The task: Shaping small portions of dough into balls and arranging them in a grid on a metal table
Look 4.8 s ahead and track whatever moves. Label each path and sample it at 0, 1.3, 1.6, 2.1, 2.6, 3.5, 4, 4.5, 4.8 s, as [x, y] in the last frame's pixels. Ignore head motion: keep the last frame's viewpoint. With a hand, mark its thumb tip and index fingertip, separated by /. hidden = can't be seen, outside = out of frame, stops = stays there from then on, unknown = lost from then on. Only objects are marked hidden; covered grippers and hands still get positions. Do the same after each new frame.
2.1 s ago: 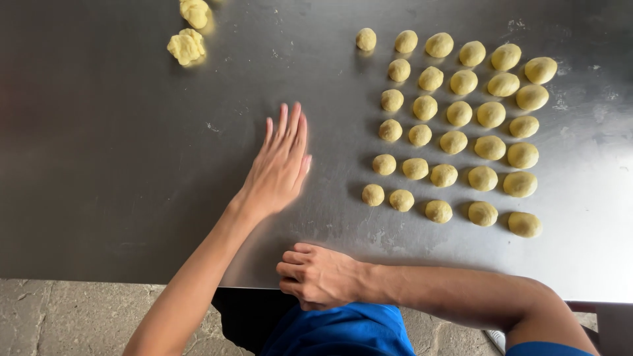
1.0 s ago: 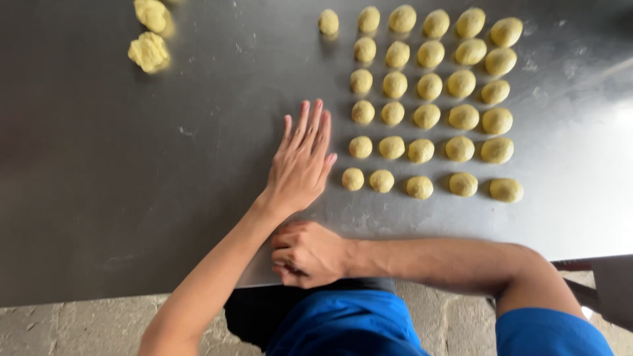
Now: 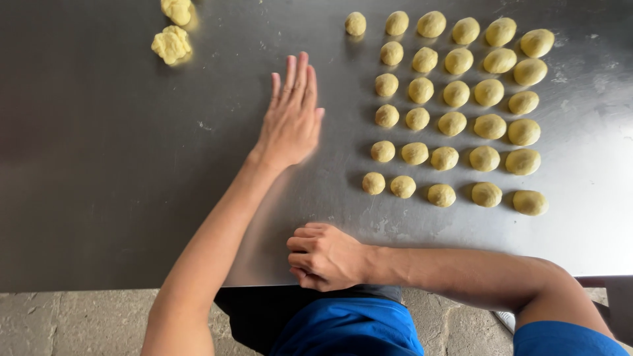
small yellow dough ball: hidden hidden hidden hidden hidden hidden [297, 132] [309, 132] [317, 132]
left hand: [325, 108]/[312, 65] [350, 149]/[345, 104] [311, 129]/[310, 90] [345, 132]/[337, 85] [309, 201]/[310, 156] [321, 191]/[317, 148] [301, 110]/[288, 64] [372, 113]/[356, 63] [318, 115]/[313, 67]

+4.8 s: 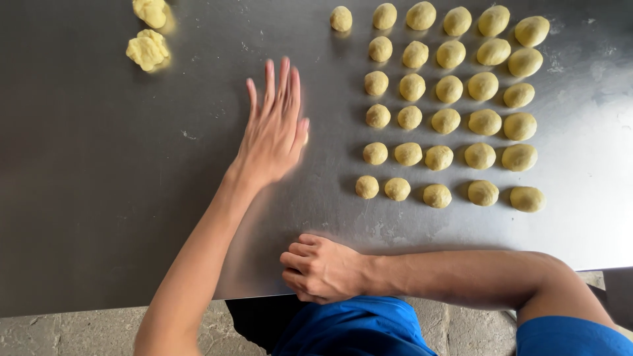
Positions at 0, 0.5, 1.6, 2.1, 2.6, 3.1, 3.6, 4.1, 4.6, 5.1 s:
small yellow dough ball: [305, 137] hidden [284, 145] [285, 148] [286, 150] [287, 153] [289, 161] [291, 170] [278, 133] [276, 149]
left hand: [306, 120]/[296, 71] [348, 110]/[334, 60] [283, 139]/[269, 96] [319, 93]/[304, 50] [328, 173]/[316, 119] [298, 161]/[289, 113] [328, 92]/[310, 48] [311, 195]/[287, 137] [277, 112]/[273, 68] [332, 142]/[318, 94]

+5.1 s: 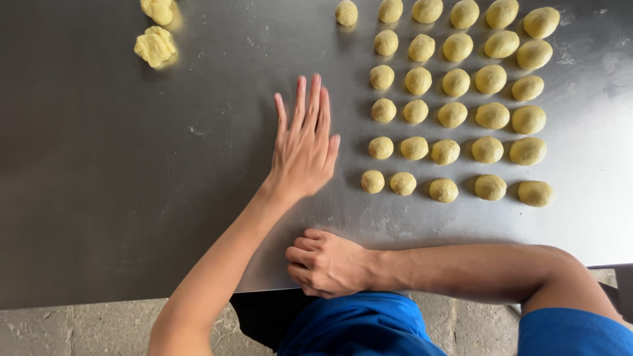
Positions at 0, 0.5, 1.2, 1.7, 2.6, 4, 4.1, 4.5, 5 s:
small yellow dough ball: [284, 143] [282, 160] [284, 135] hidden hidden hidden hidden [286, 139] [286, 137]
left hand: [339, 135]/[326, 88] [283, 158]/[271, 113] [284, 118]/[269, 74] [336, 129]/[318, 85] [337, 125]/[324, 79] [336, 149]/[320, 101] [341, 115]/[324, 68] [286, 118]/[277, 76] [339, 114]/[333, 75]

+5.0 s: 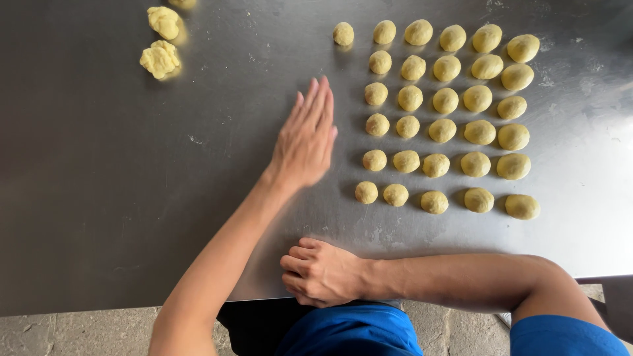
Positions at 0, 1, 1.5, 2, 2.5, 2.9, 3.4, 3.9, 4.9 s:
small yellow dough ball: [284, 148] [284, 143] [288, 140] [292, 138] [296, 135] [295, 137] [295, 139] [298, 135] [305, 129]
left hand: [335, 127]/[330, 90] [316, 172]/[269, 80] [338, 106]/[316, 55] [324, 197]/[313, 144] [300, 116]/[299, 70] [337, 185]/[316, 128] [296, 126]/[287, 82] [342, 118]/[331, 78] [311, 110]/[291, 63]

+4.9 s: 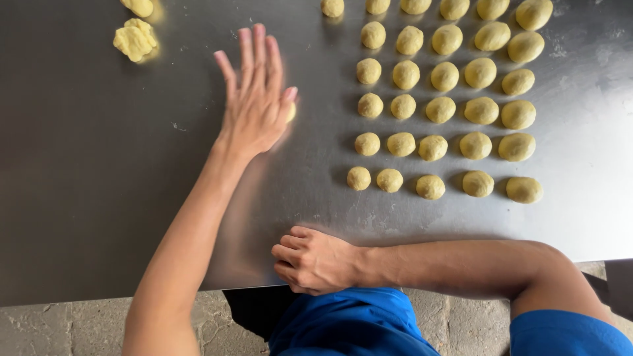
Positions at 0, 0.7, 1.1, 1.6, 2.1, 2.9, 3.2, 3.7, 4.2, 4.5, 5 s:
small yellow dough ball: [290, 112] [300, 106] [289, 114] [275, 124] hidden hidden [275, 145] [277, 118] [271, 128] [268, 134] hidden
left hand: [296, 91]/[271, 38] [303, 77]/[300, 38] [328, 161]/[322, 111] [272, 118]/[265, 76] [316, 85]/[294, 41] [308, 71]/[285, 27] [281, 158]/[270, 107] [274, 90]/[264, 50] [323, 89]/[311, 46] [267, 131]/[254, 88] [305, 87]/[302, 48]

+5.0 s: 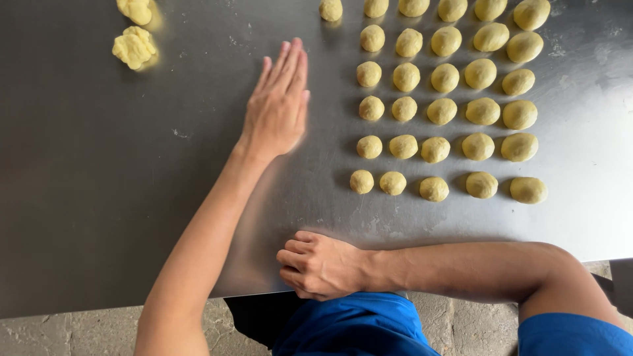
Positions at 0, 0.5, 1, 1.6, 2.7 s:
left hand: [309, 89]/[305, 51] [328, 128]/[327, 93] [289, 164]/[293, 132] [271, 118]/[270, 83] [331, 106]/[335, 72]

